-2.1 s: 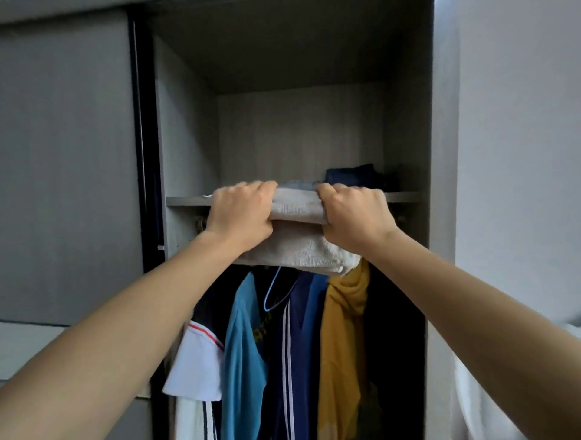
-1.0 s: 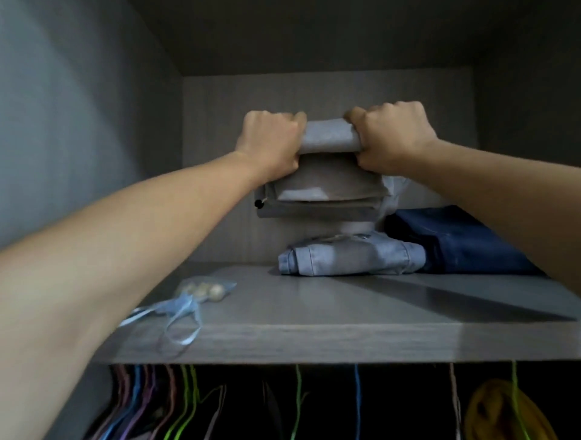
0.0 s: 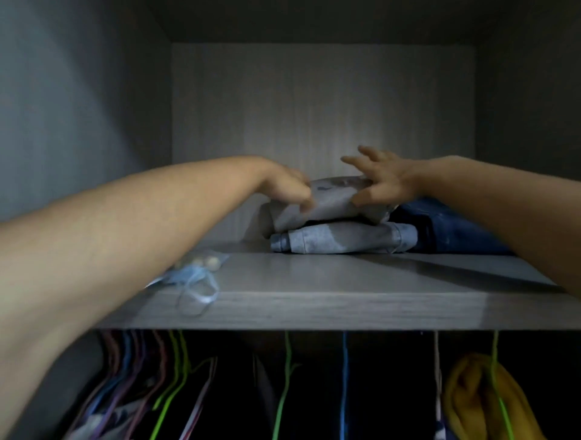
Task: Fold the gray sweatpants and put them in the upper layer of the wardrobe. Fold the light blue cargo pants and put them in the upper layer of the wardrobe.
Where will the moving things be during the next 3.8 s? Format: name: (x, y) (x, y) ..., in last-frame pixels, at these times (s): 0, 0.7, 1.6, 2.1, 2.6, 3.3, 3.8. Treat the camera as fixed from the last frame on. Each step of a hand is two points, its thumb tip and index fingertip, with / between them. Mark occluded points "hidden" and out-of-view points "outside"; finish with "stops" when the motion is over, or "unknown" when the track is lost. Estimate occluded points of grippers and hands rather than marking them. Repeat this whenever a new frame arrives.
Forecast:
left hand: (304, 207)/(304, 191) (319, 168)/(293, 109) unknown
right hand: (348, 198)/(342, 155) (449, 213)/(466, 134) unknown

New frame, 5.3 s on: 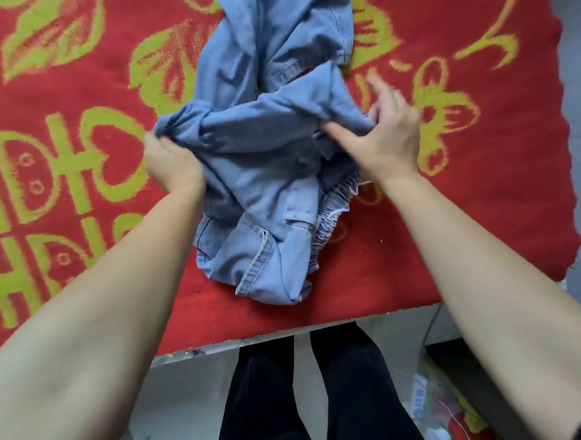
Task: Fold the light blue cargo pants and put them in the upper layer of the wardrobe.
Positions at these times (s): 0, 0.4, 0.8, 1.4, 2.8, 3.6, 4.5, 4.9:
light blue cargo pants: (268, 150) (253, 186) (263, 153) (254, 146) (193, 125) hidden hidden hidden
left hand: (158, 140)/(164, 135) (161, 208)/(158, 192) (314, 196)/(294, 150) (137, 141)/(134, 149) unknown
right hand: (333, 120)/(365, 81) (317, 234)/(305, 227) (365, 179)/(396, 162) (346, 172)/(353, 163) unknown

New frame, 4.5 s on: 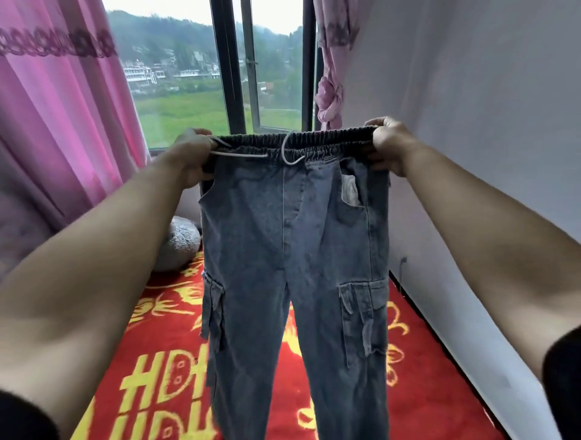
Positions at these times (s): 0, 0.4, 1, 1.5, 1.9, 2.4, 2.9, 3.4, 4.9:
light blue cargo pants: (292, 272) (289, 154) (290, 319) (296, 360) (302, 415) (304, 403) (302, 412) (299, 379) (272, 427)
left hand: (213, 148)/(217, 139) (204, 67)/(198, 39) (247, 363)/(250, 353) (250, 424)/(245, 431) outside outside outside outside outside
right hand: (378, 138)/(363, 130) (382, 59)/(369, 33) (360, 344)/(350, 337) (359, 418)/(365, 416) outside outside (359, 382)/(360, 391) (342, 370)/(337, 363) outside

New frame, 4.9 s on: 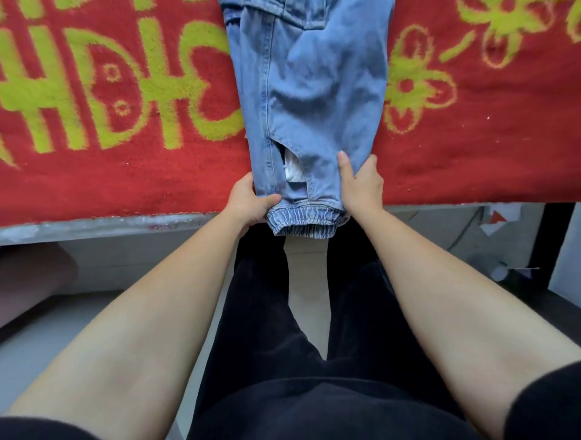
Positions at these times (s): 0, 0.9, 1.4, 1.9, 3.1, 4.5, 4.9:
light blue cargo pants: (310, 91) outside outside outside outside (304, 30) (313, 129)
left hand: (279, 200)/(272, 183) outside outside outside outside (291, 211)/(274, 195) (295, 289)/(285, 267)
right hand: (342, 152)/(354, 165) outside outside outside outside (323, 187)/(339, 183) (339, 258)/(338, 258)

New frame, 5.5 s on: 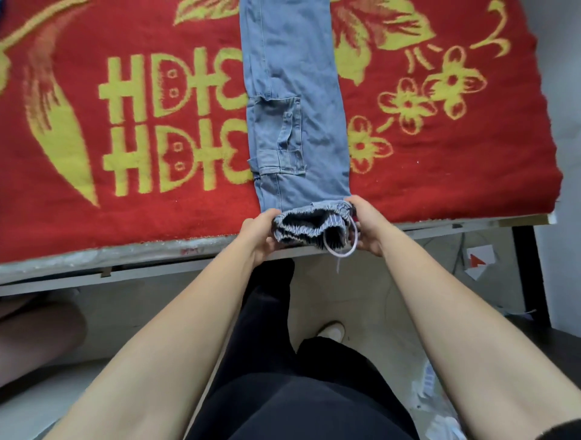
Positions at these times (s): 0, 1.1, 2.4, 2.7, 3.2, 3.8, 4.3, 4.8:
light blue cargo pants: (298, 122) (292, 114) (306, 104) (304, 92) (292, 82) (294, 88) (296, 85) (296, 81)
left hand: (286, 217)/(280, 220) (289, 156)/(287, 134) (286, 201)/(290, 186) (270, 140)/(281, 138) (285, 118)/(281, 97) (287, 123)/(283, 101) (261, 59)/(244, 49) (256, 23)/(258, 13)
right hand: (340, 204)/(336, 215) (323, 128)/(332, 136) (362, 188)/(354, 189) (352, 120)/(344, 124) (316, 106)/(319, 82) (310, 117)/(312, 99) (322, 51)/(333, 38) (319, 17)/(322, 12)

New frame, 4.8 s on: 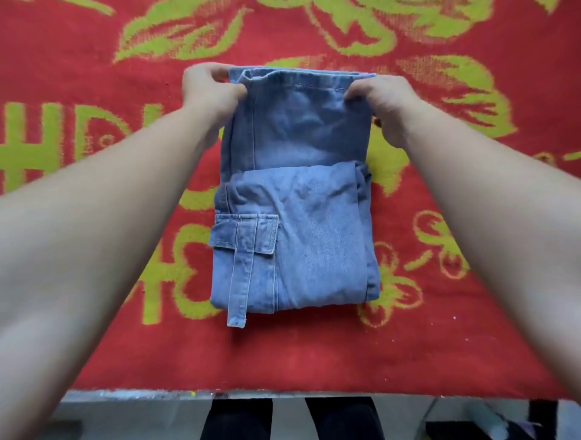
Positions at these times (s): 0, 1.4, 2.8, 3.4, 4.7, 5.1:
light blue cargo pants: (296, 191) (296, 236) hidden hidden hidden hidden
left hand: (240, 96)/(246, 77) (278, 211)/(276, 160) unknown
right hand: (345, 100)/(352, 93) (322, 219)/(325, 162) unknown

